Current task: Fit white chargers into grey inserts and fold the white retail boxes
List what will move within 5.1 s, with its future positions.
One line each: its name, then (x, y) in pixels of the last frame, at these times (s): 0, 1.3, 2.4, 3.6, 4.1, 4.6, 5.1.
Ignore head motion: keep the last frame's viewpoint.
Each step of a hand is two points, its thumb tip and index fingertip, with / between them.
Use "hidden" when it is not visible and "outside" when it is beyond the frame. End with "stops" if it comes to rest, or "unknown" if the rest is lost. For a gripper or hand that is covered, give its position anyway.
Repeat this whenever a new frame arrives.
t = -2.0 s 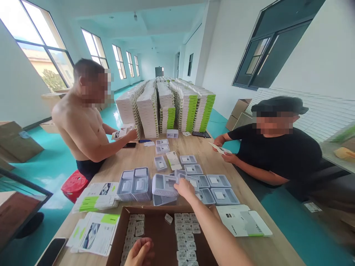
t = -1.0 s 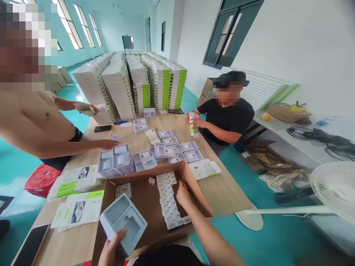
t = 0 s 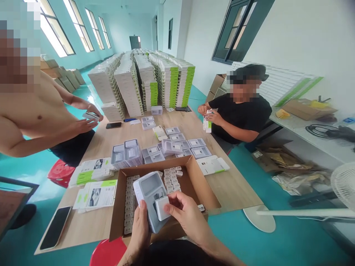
stack of grey inserts: (152, 199) (147, 200) (157, 213) hidden (157, 211) (169, 213) (165, 225)
white charger: (163, 208) (157, 213) (161, 229) (165, 215) (163, 224) (172, 224) (173, 257)
left hand: (142, 197)/(153, 199) (139, 199)/(152, 198) (146, 200)/(162, 203) unknown
right hand: (161, 202)/(164, 204) (159, 229)/(152, 208) (159, 242)/(157, 214) (172, 220)/(160, 210) (176, 230)/(159, 219) (174, 234)/(164, 207) outside/(168, 209)

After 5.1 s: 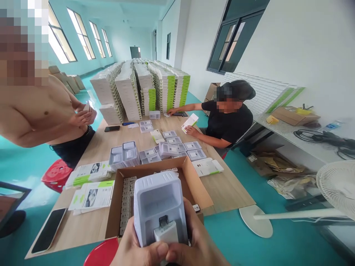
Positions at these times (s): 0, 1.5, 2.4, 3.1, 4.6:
stack of grey inserts: (160, 211) (156, 207) (152, 207) (153, 202) hidden
grey plastic insert: hidden hidden (163, 212) (176, 189) (166, 183)
white charger: (166, 236) (163, 222) hidden hidden (166, 193)
left hand: (165, 241)/(162, 214) (143, 199)/(154, 204) (149, 218)/(152, 212) (152, 194)/(152, 194) (168, 189)/(165, 186)
right hand: (167, 250)/(163, 199) (156, 237)/(159, 213) (171, 218)/(167, 205) (177, 201)/(178, 189) (174, 186)/(173, 191)

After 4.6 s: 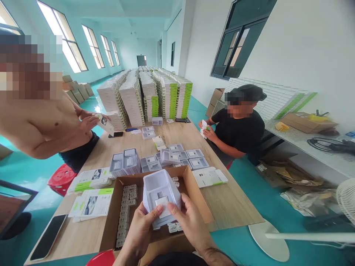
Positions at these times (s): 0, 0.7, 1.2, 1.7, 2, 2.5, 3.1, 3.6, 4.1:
stack of grey inserts: hidden (156, 219) (156, 219) (157, 224) (153, 217) (153, 212) (149, 215) (154, 225) (154, 225)
grey plastic insert: (161, 197) (156, 178) (148, 146) (144, 150) (144, 150) (144, 150) (144, 150) (144, 150) hidden
grey plastic insert: hidden hidden hidden hidden hidden hidden (133, 212) (152, 208) (147, 217)
white charger: (163, 206) (159, 187) (148, 150) (145, 151) (145, 151) (145, 151) (145, 151) (145, 151) hidden
left hand: (163, 204)/(161, 199) (144, 195)/(146, 194) unknown
right hand: (168, 200)/(169, 204) (159, 182)/(161, 177) (147, 147)/(149, 146) (155, 158)/(154, 158) (154, 214)/(155, 213) (149, 214)/(154, 219) (149, 211)/(149, 214) (153, 202)/(150, 202) (175, 181)/(176, 181)

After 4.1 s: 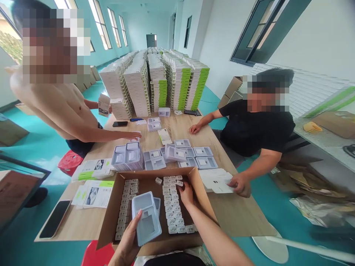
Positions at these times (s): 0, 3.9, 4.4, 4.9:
stack of grey inserts: (157, 205) hidden (152, 213) hidden
grey plastic insert: (146, 217) hidden (154, 131) (154, 131)
white charger: (180, 183) hidden (151, 131) (151, 131)

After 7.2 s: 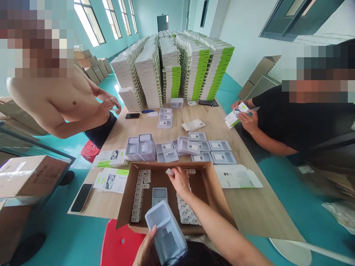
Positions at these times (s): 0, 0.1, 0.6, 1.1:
grey plastic insert: (166, 231) (167, 222) (169, 209) (169, 210)
white charger: (170, 172) (173, 169) (171, 221) (171, 222)
left hand: (153, 221)/(167, 223) (157, 215)/(168, 216) (164, 200)/(169, 198) (168, 220)/(169, 203)
right hand: (168, 171)/(170, 170) (173, 174)/(173, 171) (173, 219)/(170, 214) (169, 217)/(172, 215)

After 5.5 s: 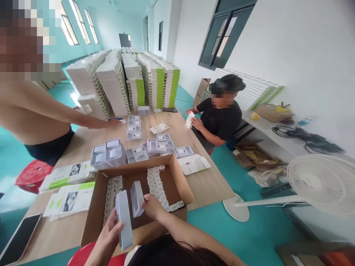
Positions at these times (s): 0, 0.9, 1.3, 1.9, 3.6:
grey plastic insert: (124, 219) (125, 213) (131, 200) (131, 202) hidden
white charger: hidden (158, 172) (139, 204) (138, 208) hidden
left hand: (122, 217)/(124, 201) (122, 215)/(123, 209) (129, 201)/(131, 196) (136, 208)/(133, 203) unknown
right hand: (140, 197)/(142, 193) (156, 172)/(157, 169) (138, 199)/(139, 200) (138, 204)/(141, 204) unknown

